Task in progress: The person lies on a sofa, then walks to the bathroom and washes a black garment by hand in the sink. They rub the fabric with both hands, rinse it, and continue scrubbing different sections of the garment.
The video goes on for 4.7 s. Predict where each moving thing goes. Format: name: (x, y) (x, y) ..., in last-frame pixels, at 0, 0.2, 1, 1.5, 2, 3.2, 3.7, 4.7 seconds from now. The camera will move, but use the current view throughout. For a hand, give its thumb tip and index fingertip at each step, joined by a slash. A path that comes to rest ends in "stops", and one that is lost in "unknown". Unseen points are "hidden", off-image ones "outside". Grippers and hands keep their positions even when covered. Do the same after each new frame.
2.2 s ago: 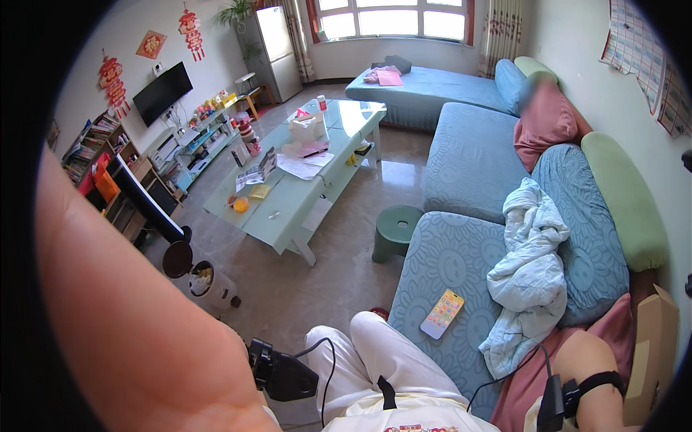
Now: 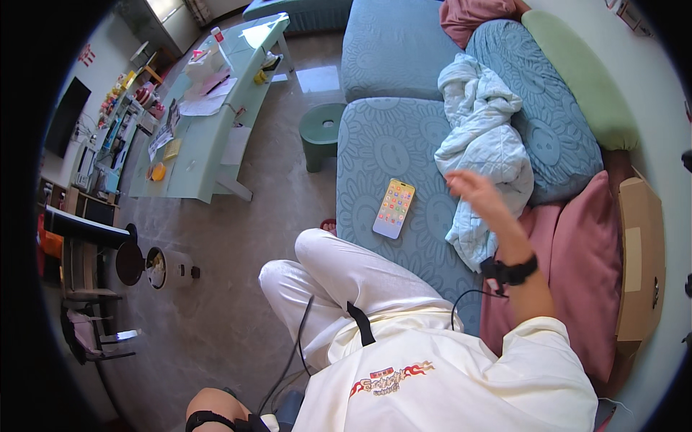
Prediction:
smartphone: (394, 208) (394, 208) (381, 197) (388, 181) hidden (60, 289) hidden (54, 291)
right hand: (453, 187)/(445, 181) (412, 220)/(414, 215) (386, 222)/(402, 188) (400, 222)/(424, 192) (314, 206)/(329, 170) (81, 290)/(79, 274) unknown

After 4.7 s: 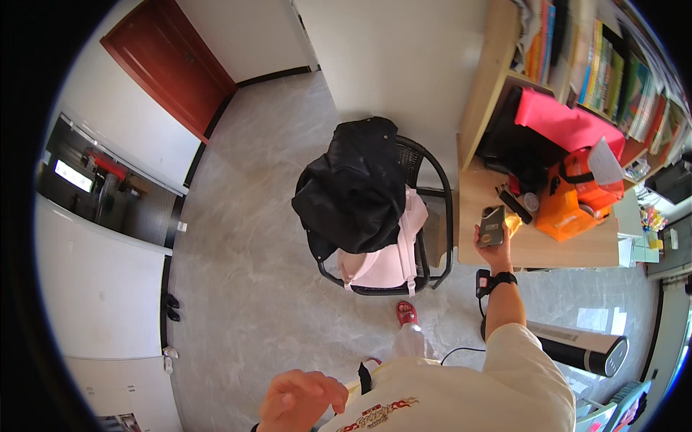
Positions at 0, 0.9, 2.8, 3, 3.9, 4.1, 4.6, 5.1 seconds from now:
smartphone: (492, 226) (463, 211) hidden hidden hidden hidden hidden hidden
left hand: (285, 395)/(316, 391) (223, 253)/(231, 250) (282, 16)/(283, 16) (294, 6)/(295, 6) outside outside outside outside
right hand: (506, 223)/(487, 221) (366, 223)/(365, 222) (267, 31)/(269, 36) (279, 21)/(282, 26) outside outside outside outside

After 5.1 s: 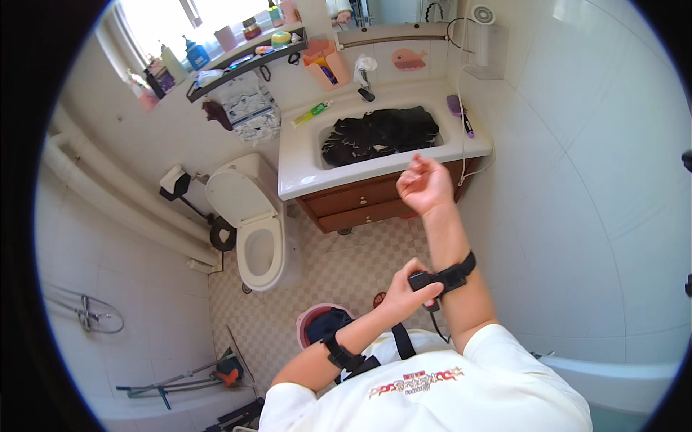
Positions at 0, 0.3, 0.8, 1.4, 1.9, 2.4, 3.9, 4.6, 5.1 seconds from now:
black garment with gray waistband: (381, 135) (381, 135) (381, 135) (374, 139) (369, 116) (367, 101) (382, 102) (381, 114) (383, 122)
left hand: (441, 286)/(430, 279) (418, 207)/(425, 194) (352, 164)/(345, 149) (350, 167)/(347, 151) (366, 142)/(361, 127) (360, 117)/(355, 121) (369, 131)/(369, 131) (380, 117)/(382, 120) (371, 128)/(358, 137)
right hand: (419, 156)/(418, 155) (426, 79)/(414, 82) (371, 161)/(363, 145) (373, 165)/(364, 152) (371, 121)/(373, 122) (375, 103)/(381, 103) (391, 66)/(390, 65) (375, 92)/(375, 95) (398, 96)/(398, 95)

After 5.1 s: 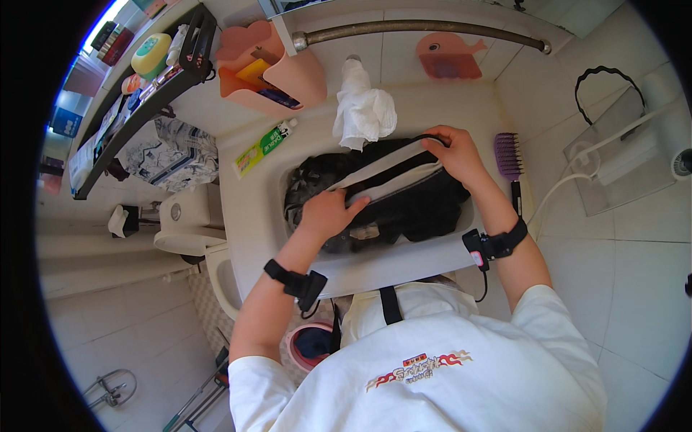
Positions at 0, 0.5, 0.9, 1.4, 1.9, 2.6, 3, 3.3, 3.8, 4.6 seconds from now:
black garment with gray waistband: (389, 194) (383, 191) (376, 192) (376, 191) (374, 192) (370, 195) (377, 192) (376, 191) (368, 194) (356, 187)
left hand: (366, 201)/(343, 202) (313, 191)/(309, 180) (334, 209)/(332, 206) (257, 168)/(261, 167) (322, 211)/(321, 204) (263, 165)/(273, 176) (366, 210)/(360, 204) (360, 197)/(353, 207) (294, 182)/(302, 174) (259, 174)/(258, 169)
right hand: (422, 141)/(422, 135) (374, 237)/(373, 229) (386, 222)/(389, 218) (514, 139)/(511, 142) (389, 207)/(393, 204) (391, 144)/(393, 150) (405, 160)/(407, 157) (374, 217)/(381, 206) (374, 191)/(374, 175) (431, 145)/(442, 142)

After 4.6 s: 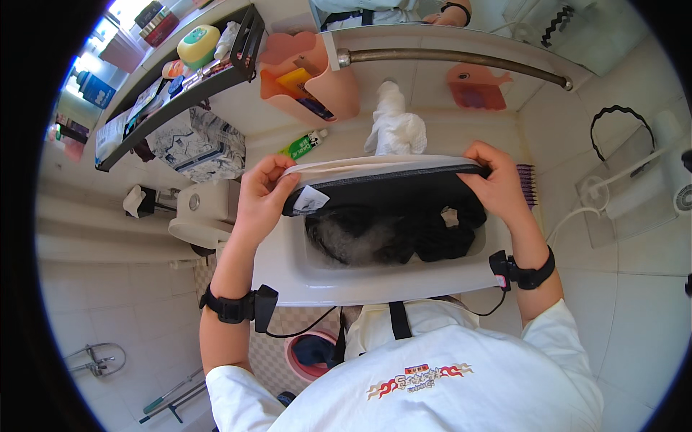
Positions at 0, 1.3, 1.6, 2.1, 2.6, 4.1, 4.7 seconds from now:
black garment with gray waistband: (389, 199) (417, 206) (418, 202) (426, 205) (434, 201) (434, 207) (430, 202)
left hand: (295, 175)/(295, 170) (411, 196)/(408, 191) (439, 239)/(435, 225) (418, 209)/(420, 196) (419, 231)/(427, 208) (451, 261)/(452, 246) (433, 232)/(435, 214)
right hand: (458, 170)/(468, 168) (427, 239)/(425, 233) (415, 207)/(414, 200) (423, 212)/(431, 188) (449, 207)/(438, 199) (444, 212)/(442, 193) (442, 206)/(446, 193)

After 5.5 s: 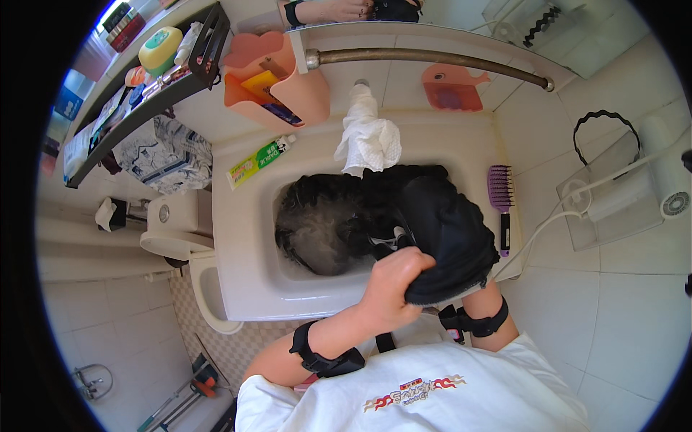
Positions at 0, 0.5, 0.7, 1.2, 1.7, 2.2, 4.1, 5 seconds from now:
black garment with gray waistband: (432, 230) (424, 216) (457, 217) (423, 214) (408, 212) (416, 222) (406, 218) (408, 215)
left hand: (426, 285)/(431, 265) (410, 257)/(420, 238) (449, 286)/(453, 263) (404, 201)/(395, 192) (389, 229)/(389, 222) (396, 237)/(390, 235) (401, 249)/(399, 248) (385, 254)/(390, 233)
right hand: (421, 251)/(427, 212) (424, 220)/(423, 189) (454, 220)/(456, 181) (407, 217)/(403, 194) (392, 209)/(395, 194) (399, 238)/(401, 229) (401, 226)/(409, 218) (391, 221)/(393, 200)

